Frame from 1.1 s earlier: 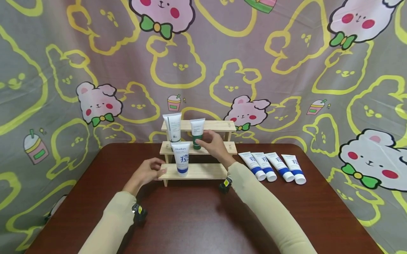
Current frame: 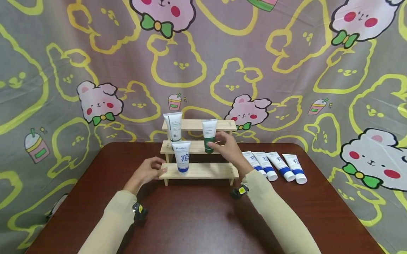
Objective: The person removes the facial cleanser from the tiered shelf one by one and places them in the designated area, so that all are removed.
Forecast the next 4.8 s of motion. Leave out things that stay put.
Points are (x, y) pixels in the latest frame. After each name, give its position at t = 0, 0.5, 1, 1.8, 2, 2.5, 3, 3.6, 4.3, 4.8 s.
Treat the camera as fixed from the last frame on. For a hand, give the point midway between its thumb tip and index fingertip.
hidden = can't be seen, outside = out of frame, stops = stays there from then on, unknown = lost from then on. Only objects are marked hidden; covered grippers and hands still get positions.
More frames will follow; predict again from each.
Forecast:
half white, half green cleanser tube: (209, 136) (234, 142) (261, 154) (294, 176) (298, 180) (303, 186) (303, 189) (305, 193) stops
right hand: (210, 140) (235, 147) (263, 160) (297, 181) (302, 185) (307, 191) (307, 193) stops

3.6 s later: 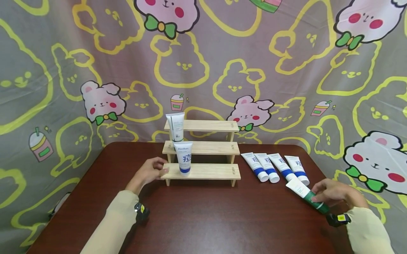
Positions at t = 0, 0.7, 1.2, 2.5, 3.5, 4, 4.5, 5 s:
white cleanser tube with green cap: (176, 130) (176, 130) (176, 130) (176, 130) (176, 130) (176, 130) (176, 130) (184, 126)
right hand: (311, 198) (312, 199) (310, 197) (242, 144) (188, 133) (179, 134) (179, 130) (185, 126)

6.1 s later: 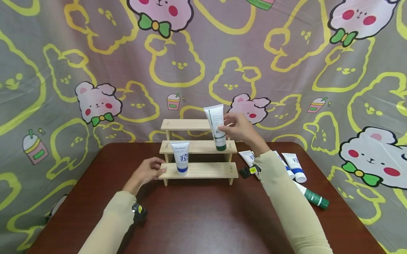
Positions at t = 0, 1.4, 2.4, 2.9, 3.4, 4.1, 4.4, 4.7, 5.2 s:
white cleanser tube with green cap: (217, 127) (246, 161) (264, 187) (273, 192) (279, 193) (284, 195) stops
right hand: (218, 125) (246, 158) (262, 184) (272, 189) (277, 190) (281, 191) (282, 189) (281, 183) (252, 163)

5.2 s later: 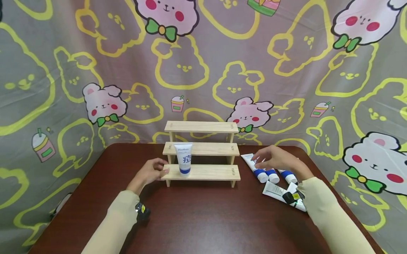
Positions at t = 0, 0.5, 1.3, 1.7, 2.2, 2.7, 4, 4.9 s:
white cleanser tube with blue band: (184, 158) (184, 158) (184, 158) (184, 158) (184, 158) (184, 159) (195, 161) (218, 170)
right hand: (254, 165) (226, 160) (204, 160) (196, 159) (189, 160) (186, 160) (196, 161) (220, 170)

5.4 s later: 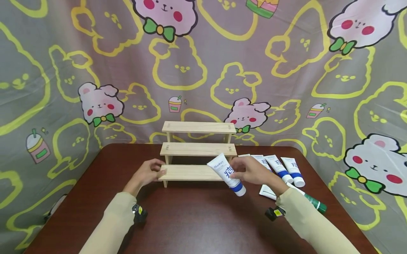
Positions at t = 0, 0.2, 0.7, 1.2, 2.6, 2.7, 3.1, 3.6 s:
white cleanser tube with blue band: (227, 174) (233, 178) (246, 187) (256, 197) (263, 204) stops
right hand: (229, 175) (233, 178) (246, 187) (255, 196) (261, 203) stops

